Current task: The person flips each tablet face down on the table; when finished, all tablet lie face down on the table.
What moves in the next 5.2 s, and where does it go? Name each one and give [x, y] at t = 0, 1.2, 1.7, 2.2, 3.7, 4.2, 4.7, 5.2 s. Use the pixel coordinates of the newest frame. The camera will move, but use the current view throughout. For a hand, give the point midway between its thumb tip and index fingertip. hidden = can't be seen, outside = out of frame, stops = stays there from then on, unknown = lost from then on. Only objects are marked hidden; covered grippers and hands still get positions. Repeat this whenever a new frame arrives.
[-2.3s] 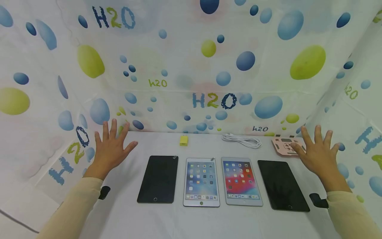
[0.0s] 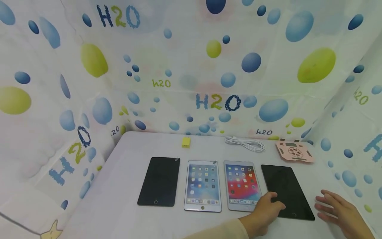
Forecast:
dark gray tablet with black front: [286, 191] [289, 186] [286, 184] [280, 179] [292, 184] [290, 189] [288, 188] [286, 187]
left hand: [276, 200] [278, 199] [280, 195] [285, 192] [274, 194] [272, 200] stops
right hand: [318, 192] [310, 189] unknown

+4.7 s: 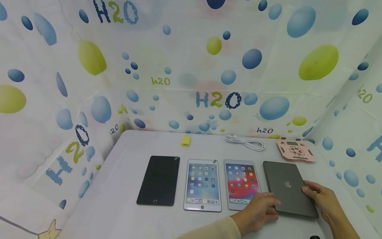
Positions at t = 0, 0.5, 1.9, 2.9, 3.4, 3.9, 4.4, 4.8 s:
left hand: [273, 200] [275, 199] [274, 199] [225, 177] stops
right hand: [298, 183] [296, 182] [296, 188] [288, 181] [261, 182] [259, 183] [260, 184] [258, 180]

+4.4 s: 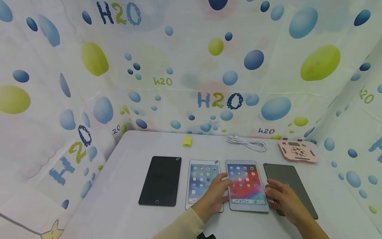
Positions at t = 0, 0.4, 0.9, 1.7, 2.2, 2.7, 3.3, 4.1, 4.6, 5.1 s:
white and gold tablet with red screen: [247, 185] [249, 183] [246, 181] [241, 178] [239, 178] [243, 176] [250, 178] [249, 184] stops
left hand: [226, 178] [227, 177] [231, 177] [239, 175] [237, 173] [232, 168] [230, 179] [229, 188] [231, 193] [230, 189]
right hand: [262, 184] [260, 181] [255, 177] [242, 176] [237, 177] [246, 180] [259, 177] [259, 183] [258, 183] [256, 187]

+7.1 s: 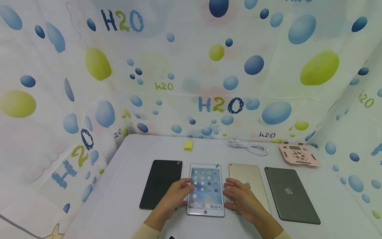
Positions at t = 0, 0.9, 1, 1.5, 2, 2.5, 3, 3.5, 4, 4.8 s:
white and gold tablet with blue screen: [206, 189] [207, 187] [207, 186] [205, 185] [202, 185] [199, 184] [199, 180] [202, 178] [204, 180] [207, 182]
left hand: [189, 183] [190, 183] [191, 183] [194, 183] [197, 180] [199, 185] [191, 178] [183, 181] [183, 187] [186, 189]
right hand: [222, 183] [217, 182] [215, 182] [208, 179] [202, 176] [199, 177] [200, 180] [212, 181] [216, 181] [219, 182]

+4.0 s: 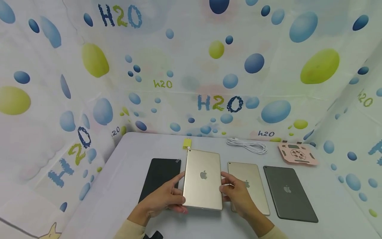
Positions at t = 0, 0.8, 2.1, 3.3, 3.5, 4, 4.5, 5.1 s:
dark gray tablet with black front and corner sticker: [161, 183] [161, 183] [161, 183] [161, 183] [160, 183] [159, 183] [159, 181] [153, 177]
left hand: [182, 186] [185, 188] [188, 188] [142, 177] [143, 178] [148, 178] stops
right hand: [215, 179] [218, 181] [219, 181] [186, 178] [176, 183] [176, 181] [173, 180] [158, 174]

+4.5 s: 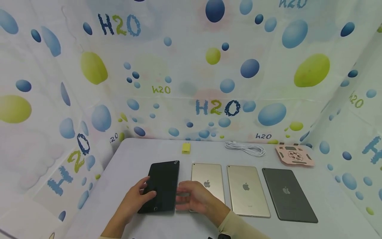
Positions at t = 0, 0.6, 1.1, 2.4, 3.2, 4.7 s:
dark gray tablet with black front and corner sticker: [160, 187] [154, 182] [149, 178] [158, 174] [165, 181] [166, 186]
left hand: [148, 184] [148, 181] [147, 178] [137, 175] [145, 187] [148, 190]
right hand: [174, 185] [158, 179] [147, 181] [166, 182] [173, 181] [174, 183]

